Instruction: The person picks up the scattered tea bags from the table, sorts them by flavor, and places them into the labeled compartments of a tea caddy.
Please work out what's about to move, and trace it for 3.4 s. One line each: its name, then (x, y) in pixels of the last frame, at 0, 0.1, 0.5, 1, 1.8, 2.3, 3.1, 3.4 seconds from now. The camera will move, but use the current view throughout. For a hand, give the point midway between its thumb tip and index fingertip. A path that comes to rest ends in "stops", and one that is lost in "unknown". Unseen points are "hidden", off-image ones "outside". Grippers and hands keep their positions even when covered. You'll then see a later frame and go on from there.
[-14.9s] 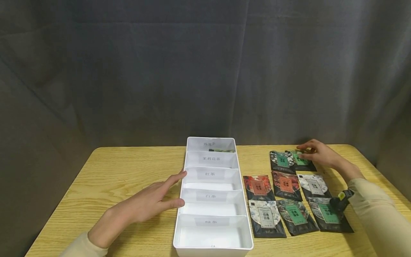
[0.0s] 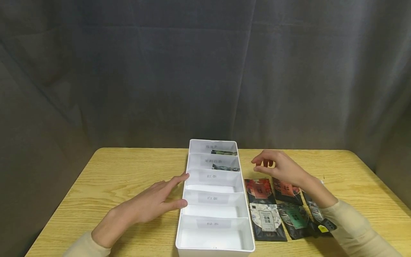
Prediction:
red and black tea bag: (260, 191) (260, 191) (260, 191) (260, 191) (260, 191) (262, 189) (263, 167) (260, 162)
right hand: (251, 165) (253, 166) (258, 170) (260, 174) (262, 179) (264, 175) (274, 156) (273, 151)

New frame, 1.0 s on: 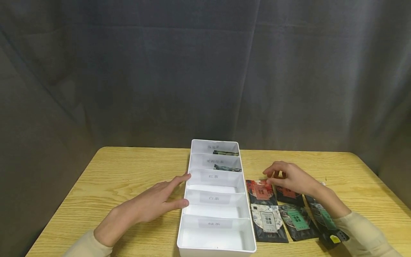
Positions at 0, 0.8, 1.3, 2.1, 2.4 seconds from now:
red and black tea bag: (262, 192) (262, 192) (263, 190) (265, 168) (262, 163)
right hand: (262, 175) (264, 179) (266, 176) (275, 157) (275, 152)

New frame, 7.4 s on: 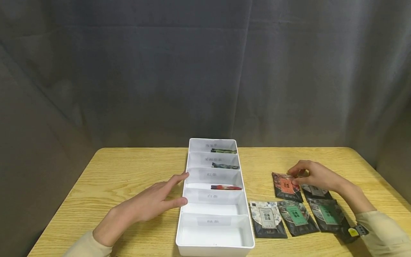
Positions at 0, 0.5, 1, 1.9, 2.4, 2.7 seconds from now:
red and black tea bag: (287, 186) (287, 186) (284, 178) (273, 167) (259, 167) hidden
right hand: (286, 175) (287, 177) (288, 167) (282, 156) (274, 156) (265, 156)

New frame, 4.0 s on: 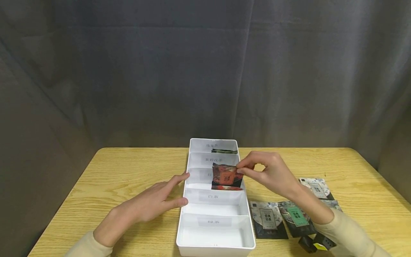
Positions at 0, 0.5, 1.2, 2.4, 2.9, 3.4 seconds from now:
red and black tea bag: (227, 176) (225, 183) (227, 186) stops
right hand: (237, 168) (236, 180) (249, 175) (291, 169) (305, 170) (313, 173)

